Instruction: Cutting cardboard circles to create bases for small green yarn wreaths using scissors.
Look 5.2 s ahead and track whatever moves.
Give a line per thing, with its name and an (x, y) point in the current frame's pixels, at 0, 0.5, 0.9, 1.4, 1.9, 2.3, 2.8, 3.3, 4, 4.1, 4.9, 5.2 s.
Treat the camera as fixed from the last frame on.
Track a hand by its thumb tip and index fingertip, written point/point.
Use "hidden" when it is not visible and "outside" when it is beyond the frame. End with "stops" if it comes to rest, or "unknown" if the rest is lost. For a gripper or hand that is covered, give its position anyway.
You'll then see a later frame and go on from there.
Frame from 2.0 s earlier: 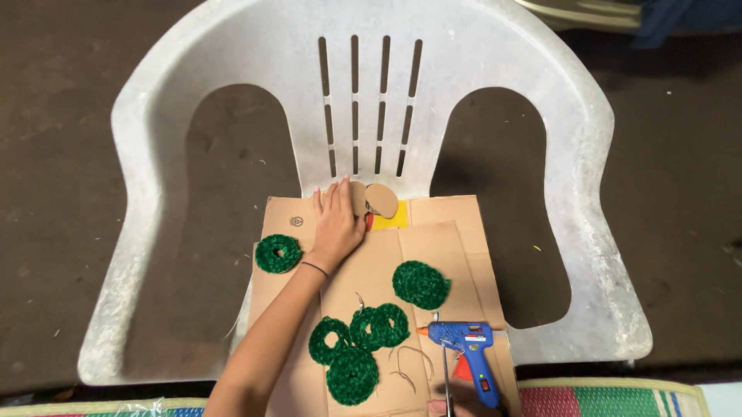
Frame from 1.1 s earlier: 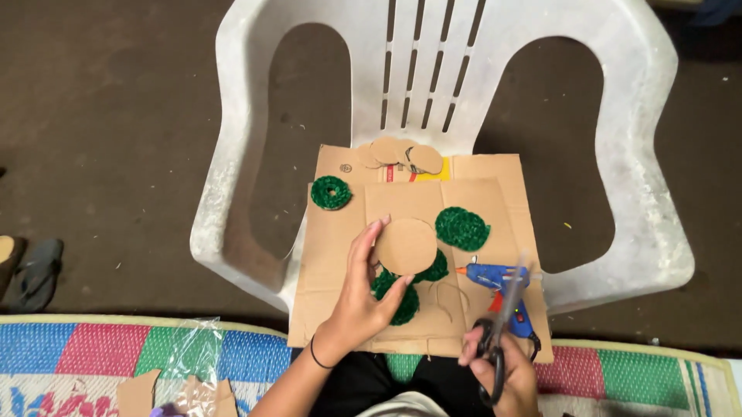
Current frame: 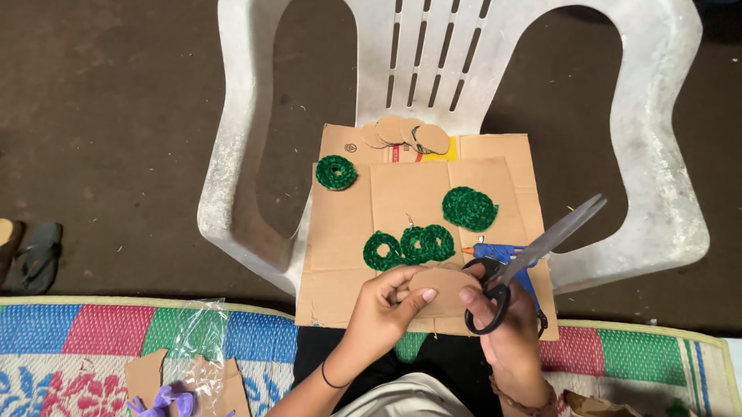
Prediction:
black-handled scissors: (514, 268) (509, 268) (502, 260) (502, 256) (482, 263) (515, 277) (521, 299) (518, 297) (517, 283) (517, 271) (447, 309) (440, 313)
brown cardboard circle: (444, 291) (443, 291) (441, 290) (450, 280) (426, 288) (412, 285) (429, 287) (434, 286) (446, 285) (454, 275) (435, 266) (433, 267)
left hand: (431, 296)/(435, 279) (429, 292)/(431, 285) (427, 293)/(431, 286) (453, 309)/(438, 273) (431, 314)/(429, 279) (419, 288)/(418, 278) (428, 303)/(425, 265) (436, 300)/(419, 283) (451, 316)/(444, 278) (446, 300)/(440, 280) (423, 288)/(413, 281) (419, 289)/(412, 277)
right hand: (467, 296)/(471, 273) (463, 299)/(469, 274) (462, 296)/(463, 273) (473, 281)/(470, 267) (461, 291)/(449, 269) (471, 303)/(469, 297) (470, 312)/(470, 301) (462, 312)/(467, 287) (464, 293)/(469, 280) (469, 282)/(476, 261) (423, 343)/(427, 307) (432, 355)/(420, 318)

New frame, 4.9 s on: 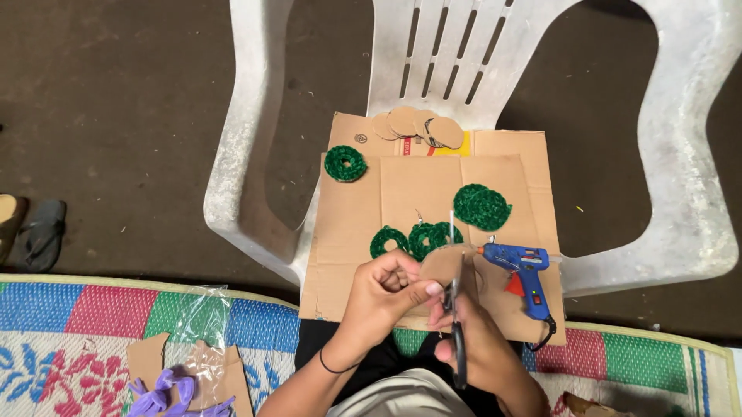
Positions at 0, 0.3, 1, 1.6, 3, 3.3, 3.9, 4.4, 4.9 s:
black-handled scissors: (454, 310) (447, 313) (449, 313) (461, 316) (465, 323) (464, 318) (462, 315) (465, 312) (458, 295)
brown cardboard circle: (445, 268) (443, 268) (445, 268) (456, 283) (435, 270) (431, 269) (436, 276) (443, 279) (439, 263)
left hand: (433, 290)/(422, 282) (428, 291)/(421, 279) (426, 291)/(421, 281) (438, 305)/(430, 299) (422, 280)/(413, 275) (415, 274)/(414, 267) (417, 278)/(414, 278) (424, 281)/(419, 279) (437, 272)/(418, 271)
right hand: (429, 345)/(434, 307) (438, 357)/(426, 319) (423, 349)/(439, 338) (426, 354)/(448, 331) (454, 356)/(446, 328) (445, 361)/(463, 341) (443, 368)/(452, 332) (442, 351)/(457, 266) (443, 327)/(443, 315)

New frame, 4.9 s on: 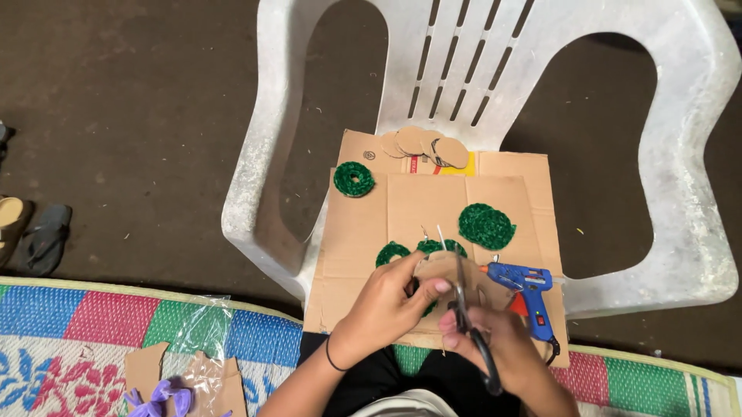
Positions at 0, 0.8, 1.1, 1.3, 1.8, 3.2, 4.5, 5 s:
black-handled scissors: (463, 310) (471, 321) (470, 317) (469, 322) (472, 317) (508, 292) (418, 257) (434, 237)
brown cardboard circle: (446, 277) (450, 287) (449, 284) (452, 288) (452, 288) (463, 289) (377, 248) (404, 260)
left hand: (445, 286)/(425, 285) (445, 285)/(440, 281) (442, 284)/(443, 284) (444, 288)/(436, 299) (443, 289)/(446, 287) (456, 301)/(453, 263) (380, 260)/(378, 241) (403, 269)/(403, 247)
right hand: (446, 342)/(447, 329) (458, 337)/(463, 329) (459, 334)/(461, 326) (445, 346)/(446, 289) (458, 334)/(468, 328) (474, 306)/(482, 281) (429, 280)/(428, 274) (438, 276)/(436, 263)

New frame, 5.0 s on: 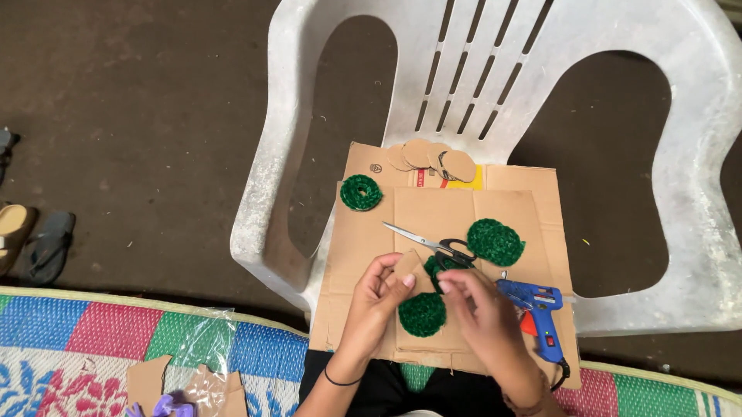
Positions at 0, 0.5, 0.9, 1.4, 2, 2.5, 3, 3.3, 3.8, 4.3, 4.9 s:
brown cardboard circle: (409, 273) (439, 300) (445, 306) (454, 315) (466, 333) (487, 369) (461, 338) (473, 334) (480, 344) (491, 363) (481, 364)
left hand: (409, 283)/(408, 260) (436, 309)/(438, 285) (444, 321)/(439, 296) (457, 330)/(460, 305) (465, 338)/(468, 324) (469, 361)/(488, 356) (465, 351)/(469, 327) (471, 357)/(476, 322) (477, 359)/(481, 325) (465, 363)/(497, 358) (453, 368)/(478, 363)
right hand: (444, 290)/(442, 276) (453, 303)/(458, 319) (464, 313)/(460, 321) (468, 331)/(478, 342) (478, 337)/(452, 319) (479, 348)/(495, 361) (468, 361)/(466, 313) (484, 351)/(470, 330) (499, 350)/(469, 313) (497, 345)/(485, 356) (492, 373)/(482, 339)

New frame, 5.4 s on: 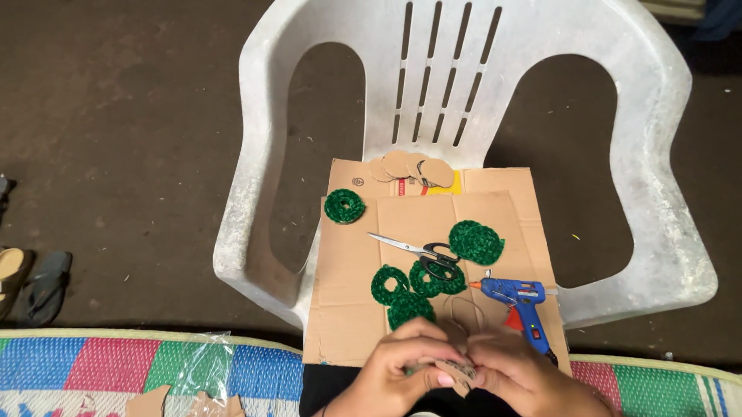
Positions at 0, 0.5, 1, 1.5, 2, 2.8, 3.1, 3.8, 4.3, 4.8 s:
brown cardboard circle: (453, 372) (471, 380) (411, 305) (400, 274) (423, 271) (428, 280) (430, 286) (341, 268) (336, 270) (328, 268)
left hand: (453, 380)/(458, 365) (459, 394)/(484, 387) (399, 317)/(408, 291) (407, 297)/(394, 254) (403, 293)/(401, 262) (407, 298)/(413, 268) (404, 294)/(413, 267) (344, 266)/(339, 253) (343, 261)/(331, 259) (307, 259)/(317, 237)
right hand: (468, 373)/(475, 380) (478, 364)/(480, 373) (538, 319)/(525, 314) (410, 318)/(415, 273) (460, 287)/(448, 266) (436, 282)/(441, 277) (449, 293)/(447, 292) (405, 335)/(394, 285) (387, 299)/(387, 268) (383, 296)/(382, 255)

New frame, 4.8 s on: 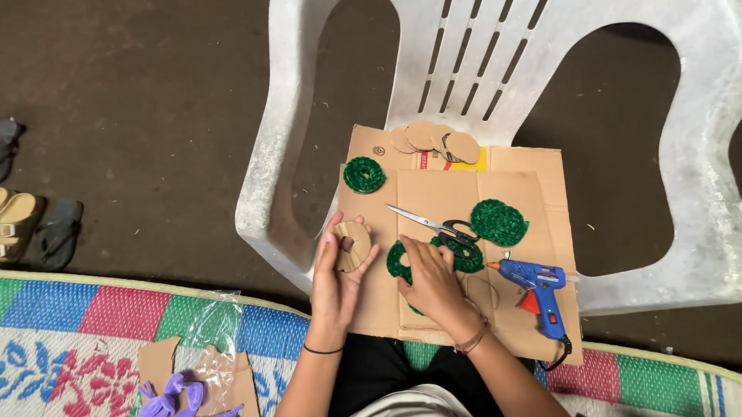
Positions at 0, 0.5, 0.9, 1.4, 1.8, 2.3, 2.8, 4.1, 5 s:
brown cardboard circle: (349, 246) (381, 256) (393, 265) (406, 269) (411, 276) (413, 282) (413, 281) (415, 274) (441, 259)
green yarn ring: (403, 261) (385, 259) (393, 264) (407, 271) (410, 279) (413, 284) (412, 283) (414, 280) (442, 272)
left hand: (329, 235)/(338, 213) (345, 241)/(382, 229) (365, 251)/(399, 243) (392, 278)/(417, 256) (400, 281)/(427, 249) (395, 284)/(424, 267) (398, 280)/(427, 258) (404, 279)/(430, 251) (423, 283)/(422, 262)
right hand: (400, 278)/(402, 236) (382, 288)/(378, 231) (393, 296)/(402, 230) (401, 305)/(417, 237) (401, 307)/(425, 257) (405, 313)/(427, 260) (405, 316)/(428, 260) (439, 290)/(436, 270) (479, 289)/(463, 243)

